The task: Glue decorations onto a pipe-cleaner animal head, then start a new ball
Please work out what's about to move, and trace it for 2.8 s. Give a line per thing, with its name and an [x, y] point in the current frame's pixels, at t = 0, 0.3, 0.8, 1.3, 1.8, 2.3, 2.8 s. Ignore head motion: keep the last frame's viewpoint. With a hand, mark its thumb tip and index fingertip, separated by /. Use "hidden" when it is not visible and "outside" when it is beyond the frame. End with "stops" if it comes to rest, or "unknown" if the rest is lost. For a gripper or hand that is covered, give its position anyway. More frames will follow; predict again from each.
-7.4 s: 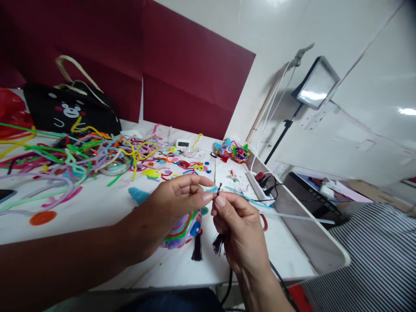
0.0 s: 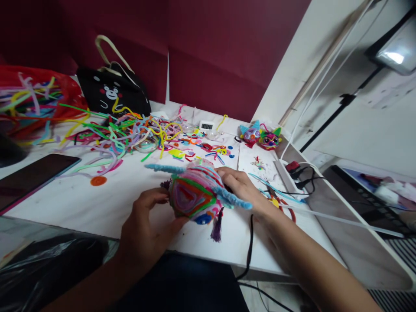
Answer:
striped pipe-cleaner animal head with blue ears: [196, 192] [200, 164] [214, 135] [210, 132] [205, 137] [202, 137] [200, 140]
dark purple tassel: hidden [238, 184] [242, 165] [232, 171] [219, 179] [221, 184] [217, 217]
left hand: [181, 213]/[167, 197] [184, 184]/[163, 165] [194, 142]/[189, 134] [205, 149]/[192, 124] [196, 145]/[186, 129] [186, 143]/[185, 138] [185, 137]/[189, 133]
right hand: [220, 172]/[215, 183] [230, 148]/[233, 164] [239, 129]/[239, 141] [234, 140]/[227, 138] [217, 152]/[212, 144] [217, 155]/[217, 138] [222, 159]/[220, 141]

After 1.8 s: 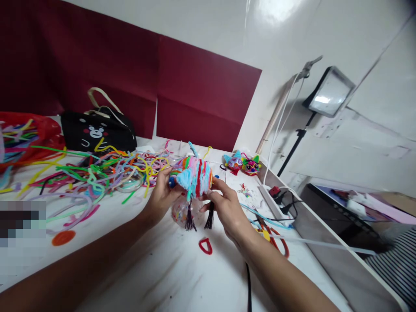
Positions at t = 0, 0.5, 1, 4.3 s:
striped pipe-cleaner animal head with blue ears: [194, 177] [191, 177] [190, 178] [178, 175]
dark purple tassel: [210, 217] [212, 223] [211, 265] [211, 265]
left hand: [185, 186]/[175, 169] [176, 183]/[175, 178] [174, 177]/[178, 172] [161, 183]/[169, 163]

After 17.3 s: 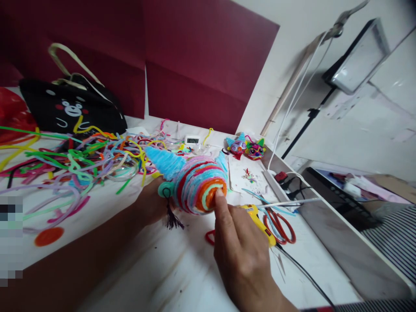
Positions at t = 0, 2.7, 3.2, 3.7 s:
dark purple tassel: hidden [206, 226] [202, 204] [200, 191]
right hand: [224, 223]/[220, 193] [214, 217]/[222, 186] [228, 218]/[241, 186] [269, 219]/[272, 216]

